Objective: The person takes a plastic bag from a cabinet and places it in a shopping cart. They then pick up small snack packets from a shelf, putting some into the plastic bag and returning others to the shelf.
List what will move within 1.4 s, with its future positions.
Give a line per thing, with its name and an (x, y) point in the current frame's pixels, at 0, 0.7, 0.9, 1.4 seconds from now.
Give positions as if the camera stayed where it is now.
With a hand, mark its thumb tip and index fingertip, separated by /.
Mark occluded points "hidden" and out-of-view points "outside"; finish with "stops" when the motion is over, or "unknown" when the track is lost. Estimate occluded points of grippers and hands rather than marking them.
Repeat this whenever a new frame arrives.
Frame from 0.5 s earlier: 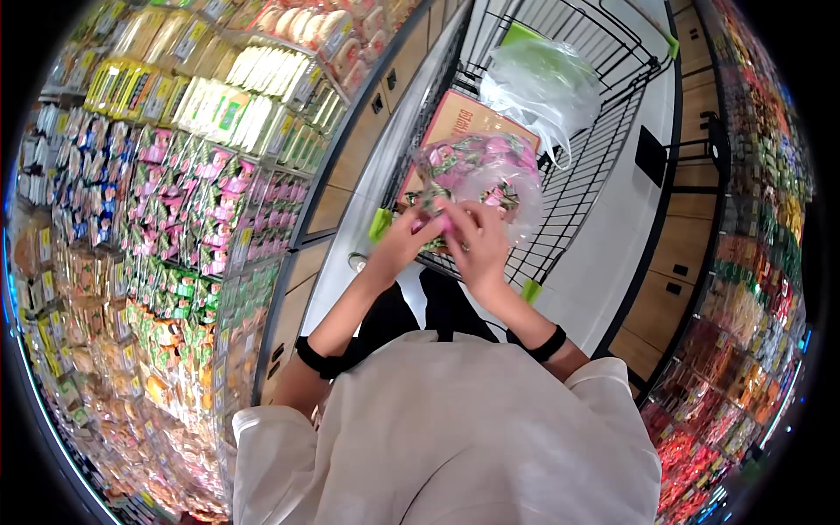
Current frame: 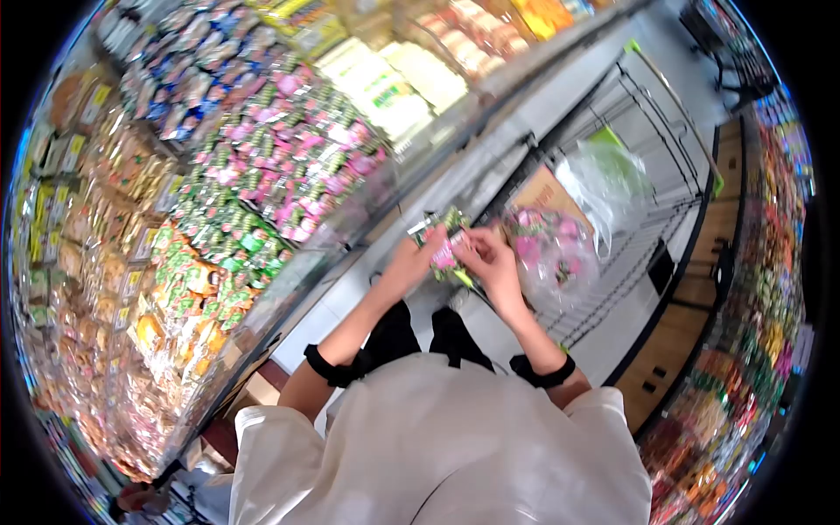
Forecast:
pink and green snack packet: (448, 244) (315, 188) (292, 81) (296, 85)
pink and green snack packet: (438, 257) (308, 224) (284, 205) (289, 146)
left hand: (439, 228)/(444, 249) (314, 212)/(321, 208) (290, 196)/(291, 185) (299, 145)/(284, 120)
right hand: (455, 252)/(458, 236) (312, 174)/(328, 174) (298, 59)/(308, 65) (298, 65)/(302, 63)

